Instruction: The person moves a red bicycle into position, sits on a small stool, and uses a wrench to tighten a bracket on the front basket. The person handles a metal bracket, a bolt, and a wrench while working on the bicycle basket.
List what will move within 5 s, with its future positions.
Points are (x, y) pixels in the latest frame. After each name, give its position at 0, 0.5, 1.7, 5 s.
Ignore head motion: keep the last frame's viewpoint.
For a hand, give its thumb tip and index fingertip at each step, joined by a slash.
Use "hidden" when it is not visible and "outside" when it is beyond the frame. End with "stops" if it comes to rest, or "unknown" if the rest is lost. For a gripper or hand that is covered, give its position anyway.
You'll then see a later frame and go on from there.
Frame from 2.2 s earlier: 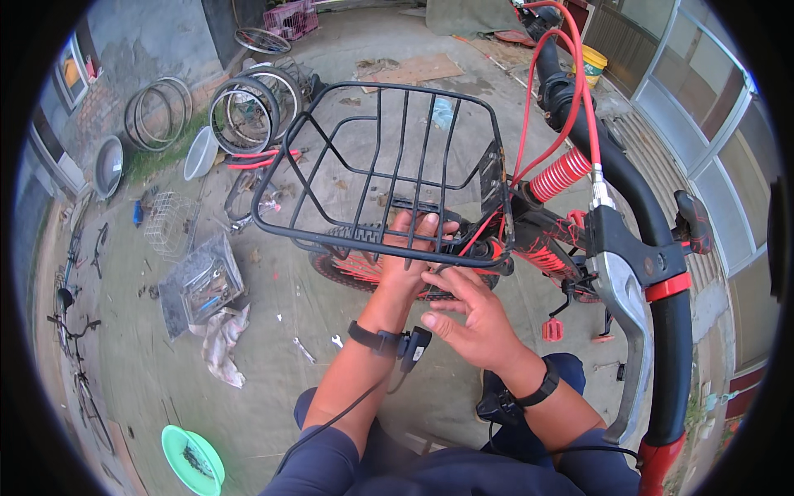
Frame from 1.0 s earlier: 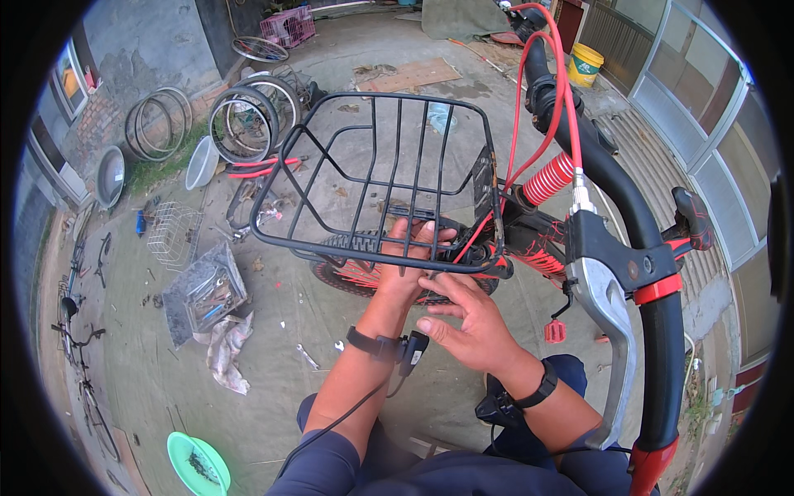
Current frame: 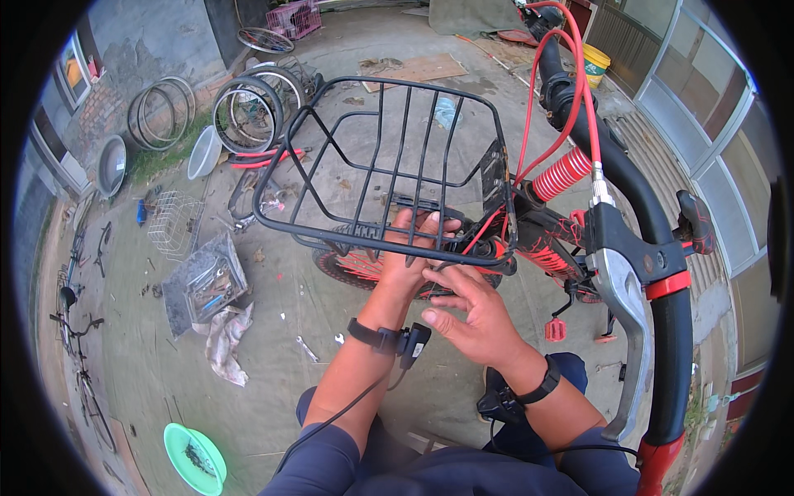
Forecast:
black slotted metal strip: (418, 203) (416, 206) (378, 326) hidden
left hand: (436, 213)/(438, 210) (433, 216)/(431, 217) (368, 326)/(366, 326) unknown

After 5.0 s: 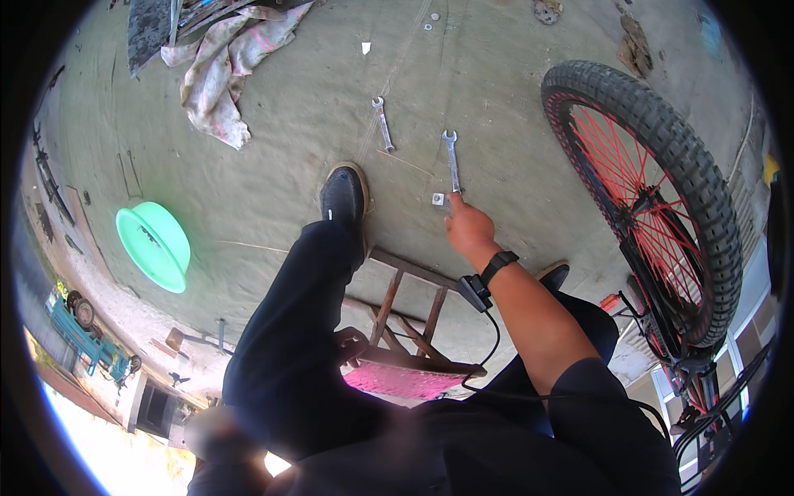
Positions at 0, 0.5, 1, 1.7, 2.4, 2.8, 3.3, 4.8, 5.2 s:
black slotted metal strip: hidden hidden (470, 247) (515, 367) (540, 460) (527, 460) (505, 472) hidden hidden
small silver bracket plate with bolts: (440, 200) (455, 210) (482, 230) (510, 469) (553, 457) (554, 457) (547, 466) (554, 446) (551, 440)
right hand: (449, 220)/(454, 203) (448, 205)/(454, 200) (485, 236)/(489, 231) (507, 469)/(518, 465) (553, 461)/(564, 454) (549, 460)/(559, 450) (543, 468)/(550, 462) (548, 446)/(564, 455) (546, 439)/(560, 451)

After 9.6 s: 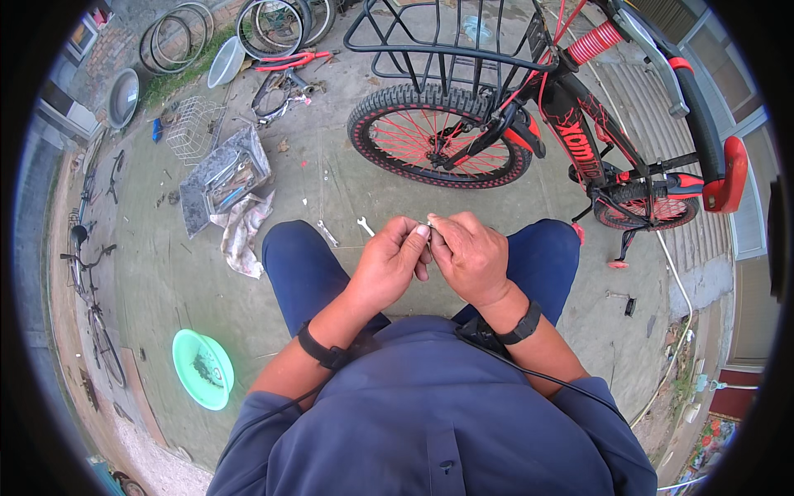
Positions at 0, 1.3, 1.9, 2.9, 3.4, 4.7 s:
small silver bracket plate with bolts: (429, 228) (427, 228) (426, 227) (424, 227) (441, 220) (445, 240)
left hand: (427, 231)/(425, 239) (424, 230)/(425, 240) (420, 231)/(423, 241) (417, 228)/(420, 242) (401, 227)/(408, 234) (433, 253)/(431, 242)
right hand: (435, 240)/(434, 218) (434, 239)/(431, 220) (432, 240)/(429, 221) (432, 236)/(430, 221) (449, 225)/(448, 209) (451, 235)/(447, 223)

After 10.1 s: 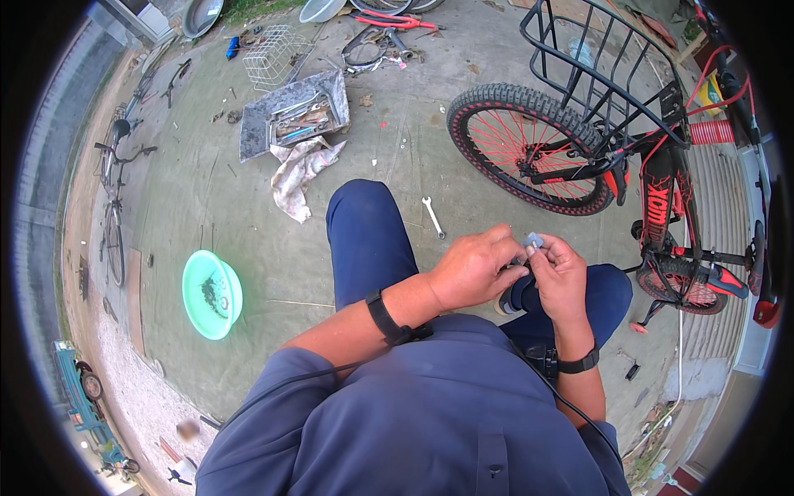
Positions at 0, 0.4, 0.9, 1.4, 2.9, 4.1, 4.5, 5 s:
black slotted metal strip: hidden hidden (516, 247) (526, 237) (501, 281) (480, 132) (486, 200) (556, 199)
small silver bracket plate with bolts: (533, 242) (532, 242) (533, 231) (525, 229) (506, 253) (447, 118) (421, 84) (423, 109)
left hand: (516, 270)/(522, 260) (514, 262)/(516, 253) (475, 220)/(476, 224) (502, 228)/(498, 240) (493, 247)/(492, 258) (434, 132)/(443, 106) (407, 95)/(414, 75) (414, 121)/(416, 102)
right hand: (533, 252)/(527, 239) (534, 248)/(527, 237) (536, 231)/(532, 219) (530, 237)/(533, 220) (516, 264)/(516, 233) (464, 141)/(478, 110) (516, 206)/(509, 210) (563, 207)/(556, 202)

